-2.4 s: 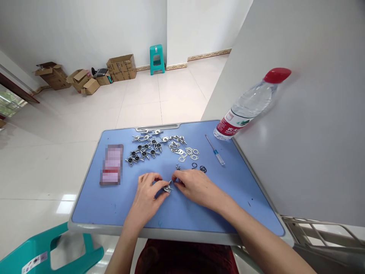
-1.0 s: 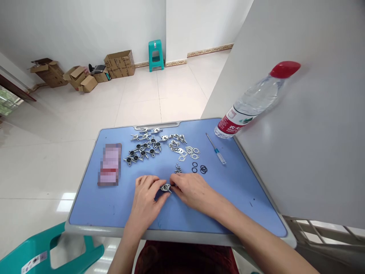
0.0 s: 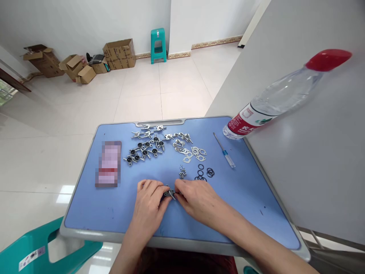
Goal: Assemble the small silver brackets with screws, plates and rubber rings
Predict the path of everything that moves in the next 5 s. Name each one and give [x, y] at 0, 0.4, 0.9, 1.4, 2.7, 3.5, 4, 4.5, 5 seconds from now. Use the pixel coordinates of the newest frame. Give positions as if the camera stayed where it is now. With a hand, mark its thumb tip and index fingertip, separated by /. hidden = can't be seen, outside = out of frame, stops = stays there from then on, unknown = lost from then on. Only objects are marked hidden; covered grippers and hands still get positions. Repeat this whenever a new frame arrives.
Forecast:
right hand: [179, 192]/[178, 195] [180, 192]/[179, 197] [185, 185]/[184, 190] [196, 172]/[190, 175] [176, 192]/[174, 196] [175, 193]/[174, 194] [173, 191]/[174, 191] [179, 195]/[179, 199] [182, 173]/[180, 185]

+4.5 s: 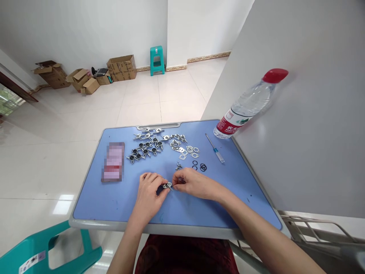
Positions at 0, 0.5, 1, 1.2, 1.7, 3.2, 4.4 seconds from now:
right hand: [176, 185]/[176, 189] [177, 162]/[176, 174] [173, 180]/[169, 184] [172, 181]/[171, 185] [172, 182]/[171, 185] [175, 171]/[172, 176] [172, 176]/[160, 169]

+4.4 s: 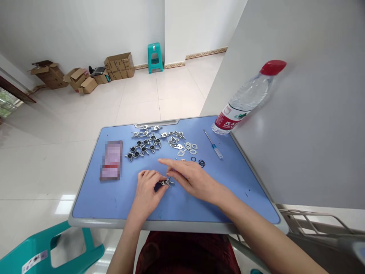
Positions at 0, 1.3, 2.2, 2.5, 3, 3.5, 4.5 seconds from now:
thin metal hex key: hidden hidden [174, 177] [164, 169] [184, 158] [182, 160] hidden
left hand: [166, 183]/[167, 184] [166, 183]/[166, 184] [162, 185]/[163, 181] [159, 190]/[166, 192] [164, 180]/[169, 179] [163, 178]/[170, 182] [165, 178]/[170, 176]
right hand: [169, 173]/[157, 166] [169, 176]/[158, 172] [174, 170]/[169, 171] [174, 162]/[167, 161] [188, 148]/[182, 146] [185, 154]/[179, 152] [176, 180]/[175, 183]

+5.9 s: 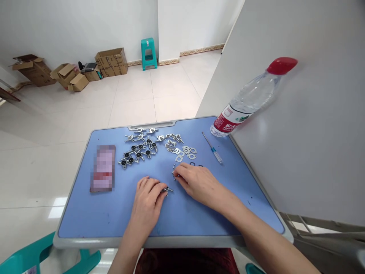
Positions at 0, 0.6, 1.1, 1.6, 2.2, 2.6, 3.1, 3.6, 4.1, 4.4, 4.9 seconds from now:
left hand: [163, 190]/[168, 189] [163, 190]/[168, 189] [163, 190]/[168, 189] [163, 190]/[167, 189] [163, 190]/[168, 189] [163, 190]/[168, 189] [163, 190]/[167, 189] [163, 191]/[168, 190] [162, 193]/[161, 193] [163, 193]/[161, 195] [163, 191]/[164, 196]
right hand: [179, 176]/[177, 179] [179, 176]/[176, 178] [180, 177]/[176, 182] [178, 180]/[177, 186] [183, 184]/[180, 191] [184, 182]/[181, 187] [172, 185]/[169, 189] [171, 186]/[169, 189] [169, 187]/[168, 190] [168, 191]/[166, 193] [169, 187]/[168, 190]

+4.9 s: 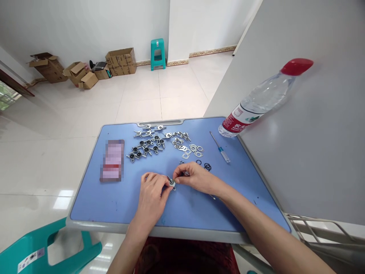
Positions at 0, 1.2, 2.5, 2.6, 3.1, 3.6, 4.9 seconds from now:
thin metal hex key: [214, 197] hidden hidden hidden [185, 178] [178, 170] hidden
left hand: [170, 184]/[170, 188] [173, 182]/[175, 182] [168, 180]/[172, 178] [168, 180]/[171, 180] [167, 179]/[168, 185] stops
right hand: [176, 181]/[175, 183] [181, 179]/[178, 184] [178, 177]/[174, 173] [178, 181]/[176, 181] [182, 167]/[176, 167] [179, 169]/[177, 169] [174, 174]/[165, 172]

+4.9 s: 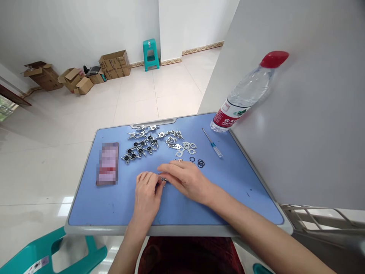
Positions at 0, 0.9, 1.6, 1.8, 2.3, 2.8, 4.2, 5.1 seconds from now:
small silver bracket assembly: [163, 180] [165, 180] [164, 179] [162, 179] [163, 179] [163, 179] [169, 179] [172, 175]
thin metal hex key: hidden [166, 174] [165, 175] hidden hidden hidden [167, 178] [174, 169]
left hand: [161, 179]/[161, 187] [161, 180]/[162, 187] [161, 180]/[162, 186] [161, 180]/[163, 185] [160, 179]/[162, 184] [161, 181]/[162, 185] [169, 181]/[171, 178] [170, 178]/[173, 174]
right hand: [164, 173]/[157, 172] [166, 167]/[154, 161] [164, 169]/[154, 169] [159, 170]/[152, 167] [158, 174]/[149, 172] [159, 170]/[152, 168] [169, 168]/[167, 167] [175, 167]/[178, 170]

